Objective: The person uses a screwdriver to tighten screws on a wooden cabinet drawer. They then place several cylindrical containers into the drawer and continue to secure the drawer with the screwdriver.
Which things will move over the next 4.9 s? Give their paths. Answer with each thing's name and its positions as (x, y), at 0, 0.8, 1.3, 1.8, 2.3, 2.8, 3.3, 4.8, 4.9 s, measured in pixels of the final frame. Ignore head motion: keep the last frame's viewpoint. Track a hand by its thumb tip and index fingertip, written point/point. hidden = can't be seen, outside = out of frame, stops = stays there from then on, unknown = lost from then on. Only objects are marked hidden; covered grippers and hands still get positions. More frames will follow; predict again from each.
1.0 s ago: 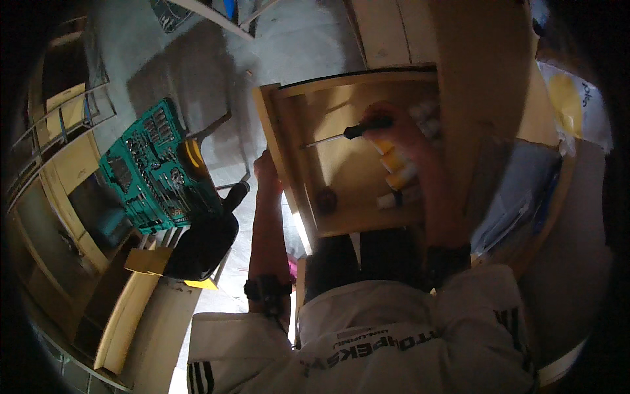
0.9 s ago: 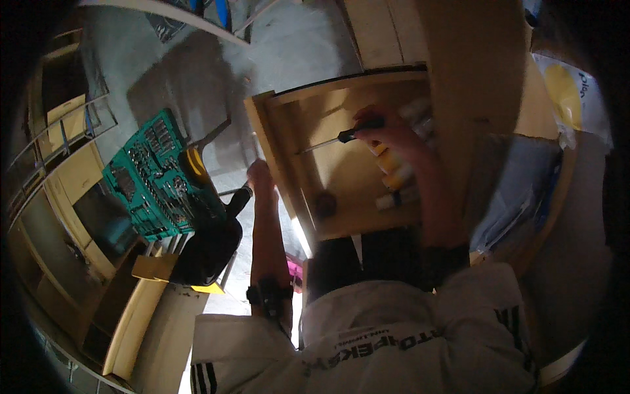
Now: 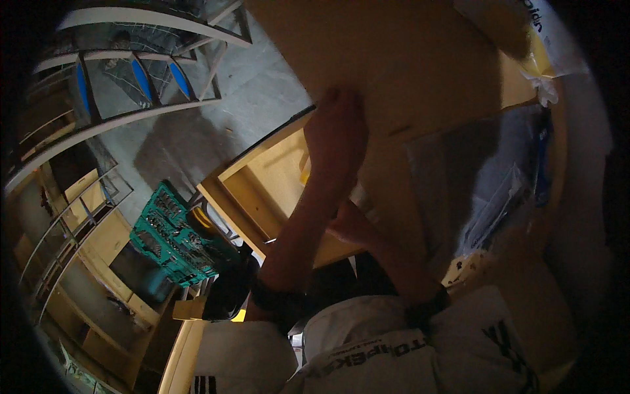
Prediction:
screwdriver with black and green handle: hidden (299, 236) (297, 221) (295, 214) (309, 208) (437, 120) (427, 111) (417, 111) (419, 112)
left hand: (356, 100)/(352, 101) (225, 227)/(224, 220) (262, 219)/(260, 214) (261, 215)/(263, 216) (266, 216)/(263, 218) (265, 214)/(260, 217) (262, 215)/(260, 218) (398, 114)/(398, 93) (400, 115)/(400, 95)
right hand: (310, 221)/(314, 208) (302, 217)/(303, 214) (265, 203)/(271, 206) (268, 195)/(273, 197) (281, 187)/(285, 187) (421, 123)/(429, 113) (416, 122)/(422, 100) (412, 116)/(408, 96) (414, 117)/(409, 97)

